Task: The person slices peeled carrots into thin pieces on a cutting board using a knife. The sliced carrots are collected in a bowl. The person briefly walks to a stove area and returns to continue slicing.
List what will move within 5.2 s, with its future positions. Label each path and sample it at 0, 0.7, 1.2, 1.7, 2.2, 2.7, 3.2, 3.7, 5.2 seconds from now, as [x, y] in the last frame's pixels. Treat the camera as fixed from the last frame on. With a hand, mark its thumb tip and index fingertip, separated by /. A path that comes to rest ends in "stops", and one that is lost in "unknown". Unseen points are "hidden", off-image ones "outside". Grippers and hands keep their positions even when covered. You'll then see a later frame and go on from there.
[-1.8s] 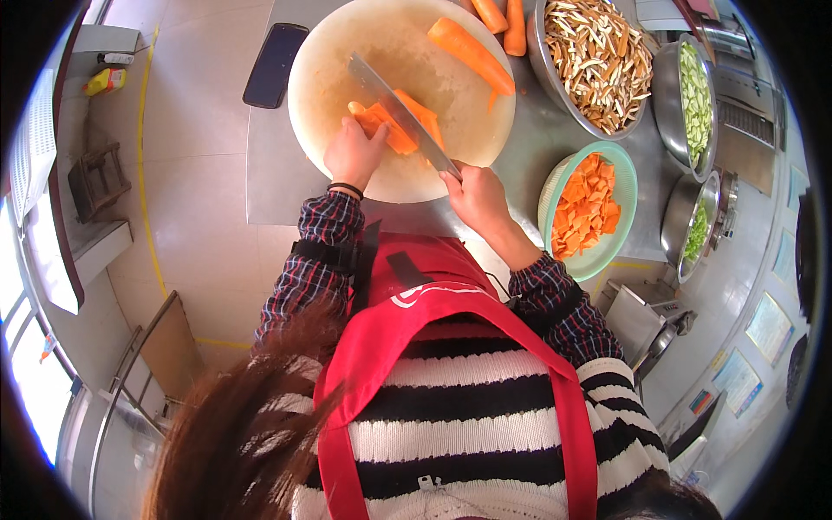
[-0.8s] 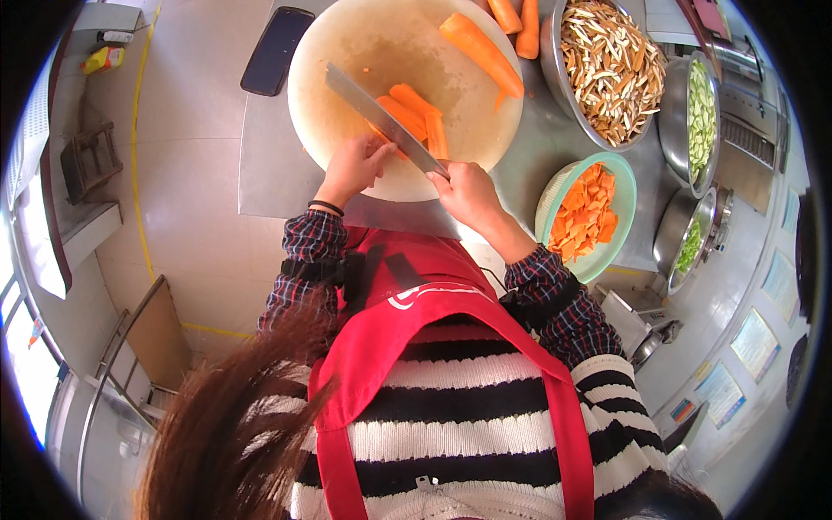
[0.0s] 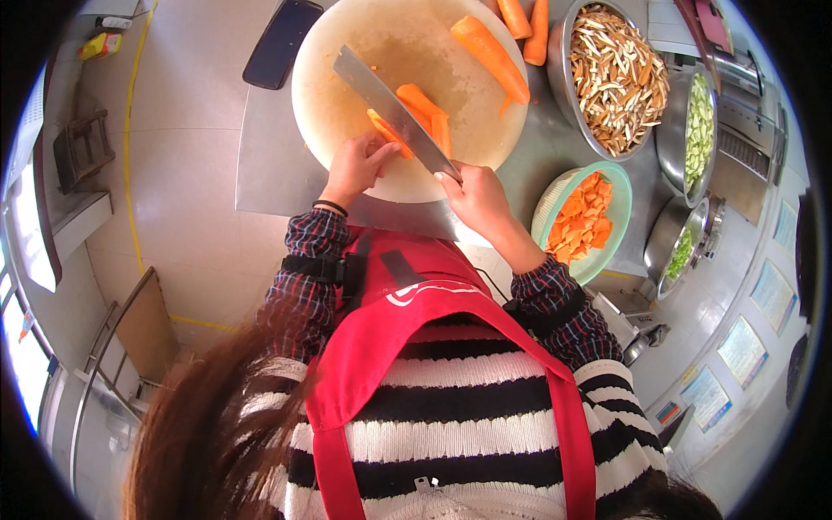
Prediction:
steel cleaver: [395, 114] [401, 113] [404, 109] [404, 107] [382, 108] [379, 109] [375, 110] [350, 117] [511, 167]
cut carrot strips: [407, 123] [402, 126] [391, 132] [388, 133] [408, 120] [408, 120] [410, 121] [408, 124] [390, 114]
left hand: [396, 144]/[387, 153] [398, 142]/[386, 153] [396, 144]/[384, 153] [393, 145]/[382, 153] [394, 151]/[389, 160] [390, 150]/[387, 158] [389, 153]/[384, 161] [383, 161]/[375, 167] [417, 93]/[419, 86]
right hand: [439, 175]/[445, 177] [442, 174]/[444, 176] [446, 166]/[449, 167] [444, 160]/[456, 171] [420, 166]/[427, 167] [415, 169]/[425, 173] [410, 169]/[426, 178] [394, 178]/[401, 177] [499, 230]/[498, 242]

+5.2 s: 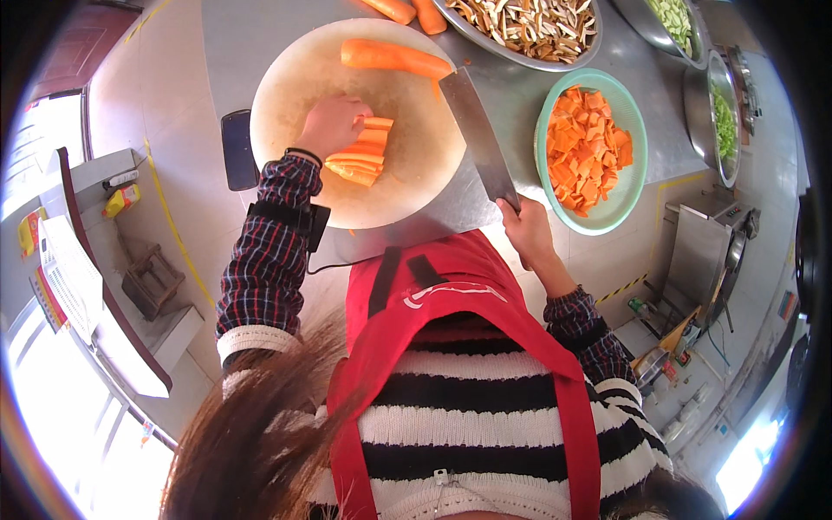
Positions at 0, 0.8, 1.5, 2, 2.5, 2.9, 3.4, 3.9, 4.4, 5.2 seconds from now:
steel cleaver: [480, 136] [428, 134] [387, 131] [382, 149] [376, 148] [360, 142] [362, 157] [350, 155] [454, 155] [453, 171]
cut carrot strips: [361, 149] [371, 142] [365, 145] [366, 146] [370, 147] [372, 144] [368, 143] [369, 142] [365, 141] [426, 140]
left hand: [363, 123]/[363, 116] [392, 154]/[351, 130] [380, 165]/[340, 142] [376, 167]/[347, 153] [379, 168]/[351, 152] [379, 168]/[356, 152] [369, 176]/[340, 164] [367, 174]/[345, 162] [384, 165]/[343, 114] [461, 148]/[424, 117]
right hand: [499, 201]/[507, 212] [471, 186]/[474, 185] [445, 173]/[446, 166] [444, 190]/[447, 185] [437, 188]/[442, 185] [416, 174]/[422, 172] [425, 191]/[428, 188] [405, 185]/[410, 185] [466, 213]/[476, 225] [445, 226]/[459, 243]

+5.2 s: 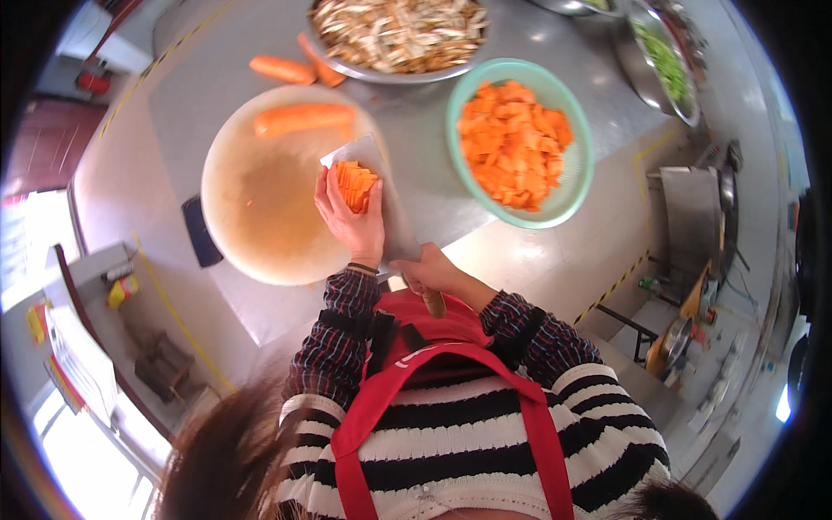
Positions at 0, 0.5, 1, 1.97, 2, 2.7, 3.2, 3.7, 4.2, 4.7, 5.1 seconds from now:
steel cleaver: [386, 208] [593, 185] [562, 185] [317, 262] [312, 269] [299, 378] [228, 291] [320, 177] [315, 183] [320, 194] [313, 218]
large peeled carrot: [304, 118] [304, 118] [302, 116] [273, 224] [268, 232] [262, 379] [266, 418] [266, 251] [298, 197] [302, 217] [302, 219]
left hand: [382, 184]/[336, 165] [542, 150]/[529, 121] [314, 140]/[299, 117] [296, 280]/[266, 262] [295, 289]/[265, 271] [305, 406]/[288, 394] [275, 431]/[283, 399] [249, 257]/[280, 246] [316, 197]/[328, 217] [315, 216]/[326, 231] [319, 230]/[325, 243]
right hand: [393, 263]/[410, 276] [568, 243]/[566, 263] [548, 241]/[551, 262] [422, 231]/[370, 207] [417, 234]/[362, 212] [287, 303]/[264, 316] [283, 272]/[291, 263] [384, 211]/[397, 206] [369, 203]/[372, 197] [379, 208]/[375, 200] [386, 222]/[378, 216]

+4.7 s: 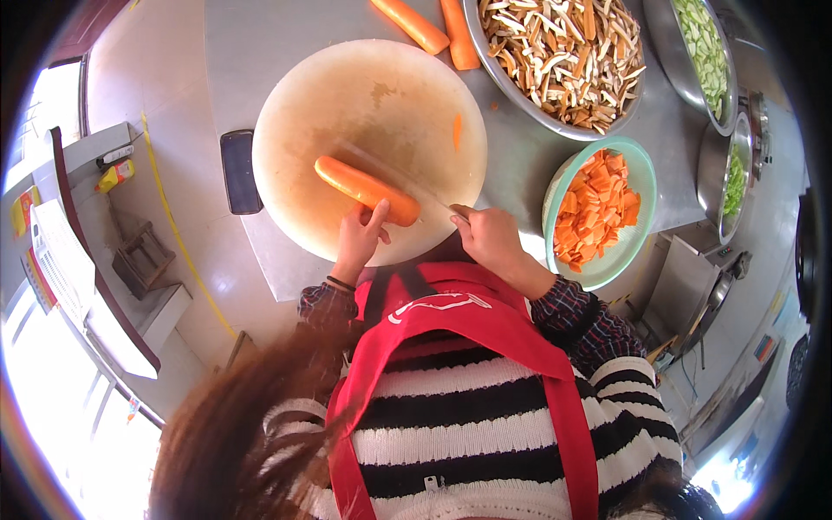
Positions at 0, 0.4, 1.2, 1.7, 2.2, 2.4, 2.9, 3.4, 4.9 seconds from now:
steel cleaver: [398, 177] [388, 207] [372, 183] [395, 208] [366, 182] [394, 204] [376, 183] [399, 197] [382, 176]
right hand: [457, 221]/[453, 208] [464, 245]/[457, 234] [447, 221]/[442, 210] [468, 248]/[463, 233] [437, 223]/[436, 218] [466, 247]/[463, 240] [440, 217]/[438, 213] [462, 240]/[461, 233] [439, 215]/[440, 208]

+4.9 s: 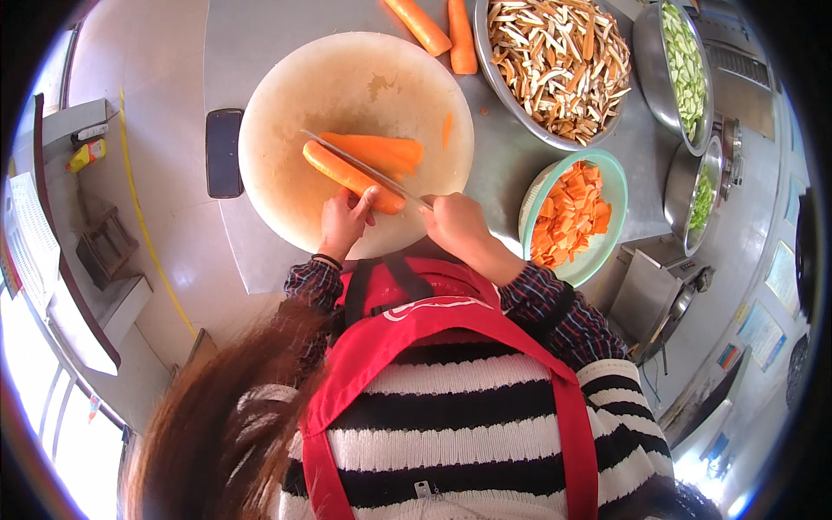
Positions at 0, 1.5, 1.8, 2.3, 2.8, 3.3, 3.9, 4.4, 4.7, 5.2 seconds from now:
steel cleaver: [368, 169] [355, 171] [364, 161] [341, 172] [395, 156] [402, 168] [387, 180] [383, 176] [364, 196] [355, 199]
large peeled carrot: [354, 177] [333, 194] [342, 175] [342, 182] [346, 184] [345, 182] [345, 196] stops
left hand: [376, 188]/[368, 202] [350, 206]/[341, 220] [367, 183]/[340, 196] [357, 181]/[354, 202] [349, 188]/[333, 197] [346, 213]/[332, 214] [328, 213]/[321, 187] [332, 195]/[330, 167] [294, 219]/[266, 202] [322, 204]/[303, 168]
right hand: [422, 212]/[423, 205] [409, 215]/[418, 207] [407, 207]/[416, 204] [402, 207]/[406, 197] [442, 208]/[443, 197] [456, 224]/[455, 212] [443, 235]/[444, 222] [442, 229]/[440, 216] [434, 231]/[434, 224] [425, 221]/[426, 215]

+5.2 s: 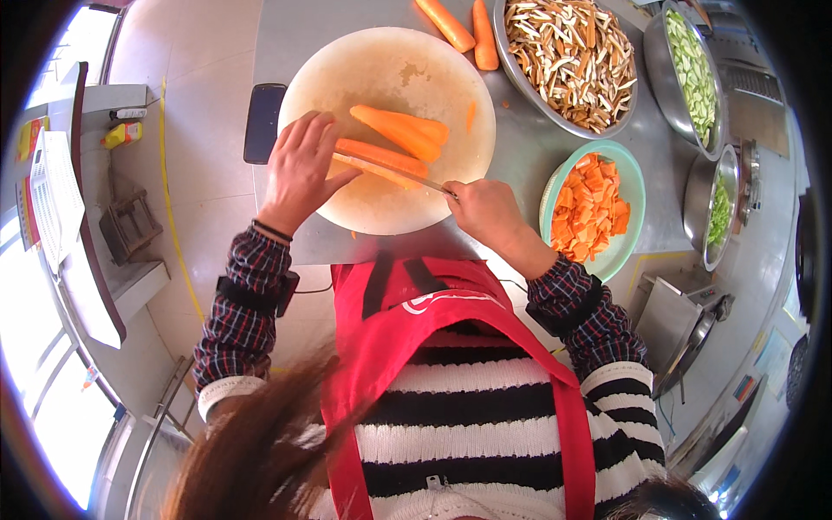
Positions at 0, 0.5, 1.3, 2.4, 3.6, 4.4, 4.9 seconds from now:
steel cleaver: [383, 166] [397, 169] [437, 112] [393, 118] [407, 137] [388, 171] [396, 175]
large peeled carrot: [376, 160] [377, 162] [386, 168] [379, 174] [364, 190] [382, 164] [382, 164]
stack of long carrot slices: [402, 131] [402, 131] [415, 125] [422, 119] stops
left hand: [353, 166]/[339, 127] [340, 113]/[326, 97] [398, 137]/[392, 120] [368, 183]/[373, 157] [350, 201]/[355, 175] [343, 184]/[323, 150] [371, 177]/[358, 160]
right hand: [448, 197]/[450, 193] [457, 202]/[458, 200] [469, 172]/[474, 174] [436, 170]/[442, 171] [454, 178]/[458, 177] [467, 193]/[472, 193] [469, 197]/[468, 196]

